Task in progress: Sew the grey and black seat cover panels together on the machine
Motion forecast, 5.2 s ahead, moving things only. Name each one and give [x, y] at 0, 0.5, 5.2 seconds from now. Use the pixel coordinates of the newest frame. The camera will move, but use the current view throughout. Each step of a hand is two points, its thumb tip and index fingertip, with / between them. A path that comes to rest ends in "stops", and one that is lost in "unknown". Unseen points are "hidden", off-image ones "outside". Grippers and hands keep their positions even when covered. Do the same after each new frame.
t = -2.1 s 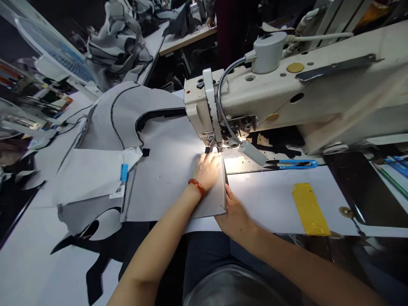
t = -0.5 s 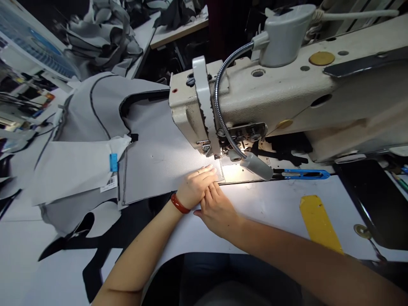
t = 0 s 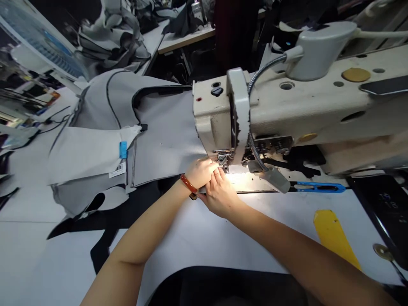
grey seat cover: [127, 144] [127, 148] [67, 223]
left hand: [213, 170]/[216, 169] [189, 188]/[198, 190] unknown
right hand: [195, 195]/[205, 175] [204, 191]/[205, 182] [179, 281]/[165, 268]

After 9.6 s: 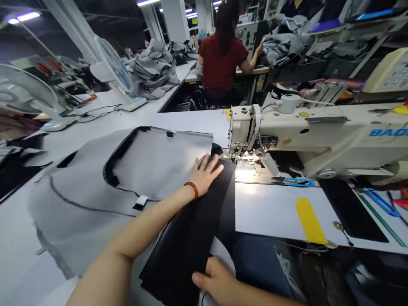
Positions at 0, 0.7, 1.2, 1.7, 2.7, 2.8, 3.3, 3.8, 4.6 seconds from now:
grey seat cover: [121, 200] [128, 196] [136, 191] [142, 188] [147, 188] [151, 184] [174, 168] [161, 180] [161, 180]
long black fabric panel: [188, 234] [187, 227] [188, 226] [192, 228] [198, 226] [201, 222] [206, 205] [213, 214] [213, 214]
small black fabric tab: hidden hidden hidden hidden hidden hidden hidden [244, 191] [238, 177]
left hand: [209, 178]/[219, 168] [216, 179]/[224, 174] [220, 174]/[227, 171] [224, 169]/[231, 166] [225, 171]/[232, 171] [226, 169]/[233, 169] [224, 169]/[232, 167] [239, 190]/[247, 196] [233, 175]/[232, 179]

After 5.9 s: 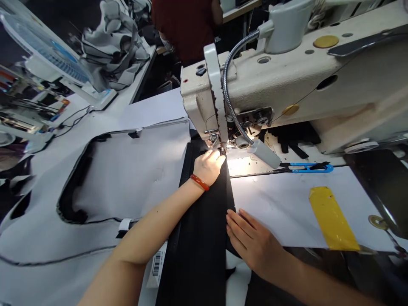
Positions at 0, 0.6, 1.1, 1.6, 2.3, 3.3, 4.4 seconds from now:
grey seat cover: [112, 217] [109, 217] [114, 209] [120, 202] [123, 167] [131, 153] [130, 142]
long black fabric panel: [198, 229] [204, 230] [216, 217] [214, 196] [205, 166] [202, 154] [201, 150]
left hand: [221, 158]/[221, 162] [223, 183]/[219, 168] [223, 175]/[222, 172] [217, 195]/[225, 186] [213, 190]/[227, 185] [217, 178]/[223, 177] [211, 178]/[222, 170]
right hand: [234, 235]/[225, 230] [237, 232]/[228, 229] [228, 243]/[224, 251] [214, 254]/[210, 239] [212, 222]/[212, 230] [222, 204]/[218, 201] [306, 131]/[300, 135]

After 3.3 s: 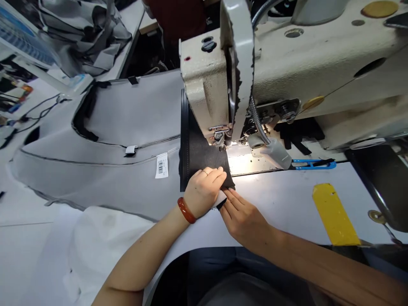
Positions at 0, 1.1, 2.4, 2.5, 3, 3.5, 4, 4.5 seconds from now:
grey seat cover: [115, 153] [113, 139] [112, 147] [112, 147] [123, 139] [126, 135] [119, 140] [119, 139]
long black fabric panel: [203, 153] [203, 149] [197, 146] [197, 146] [197, 146] [194, 147] [192, 140] [192, 135]
small black fabric tab: hidden hidden [229, 209] [227, 208] [225, 167] [224, 160] stops
left hand: [218, 178]/[224, 176] [210, 177]/[222, 168] [233, 208]/[230, 212] [232, 207]/[229, 211] [216, 163]/[220, 167] [217, 160]/[222, 156] [215, 162]/[222, 154] [217, 160]/[222, 158]
right hand: [226, 207]/[219, 203] [312, 126]/[304, 131] [240, 212]/[230, 207] [238, 215]/[229, 209] [216, 189]/[214, 173] [233, 177]/[223, 174] [228, 166]/[228, 172] [228, 170]/[225, 171]

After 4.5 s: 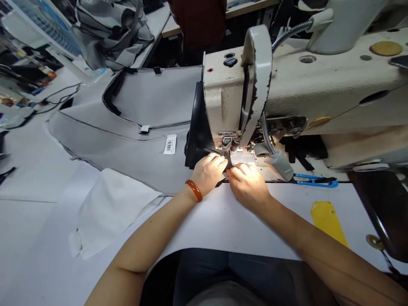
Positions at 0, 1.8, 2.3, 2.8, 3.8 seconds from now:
grey seat cover: [134, 132] [94, 154] [64, 202] [26, 265] [40, 253]
long black fabric panel: [200, 136] [183, 124] [183, 124] [151, 148] [157, 145]
left hand: [221, 164]/[226, 162] outside unknown
right hand: [231, 174]/[228, 175] [162, 178]/[165, 176] [158, 266]/[174, 236] [205, 212]/[197, 205] [189, 181]/[185, 170]

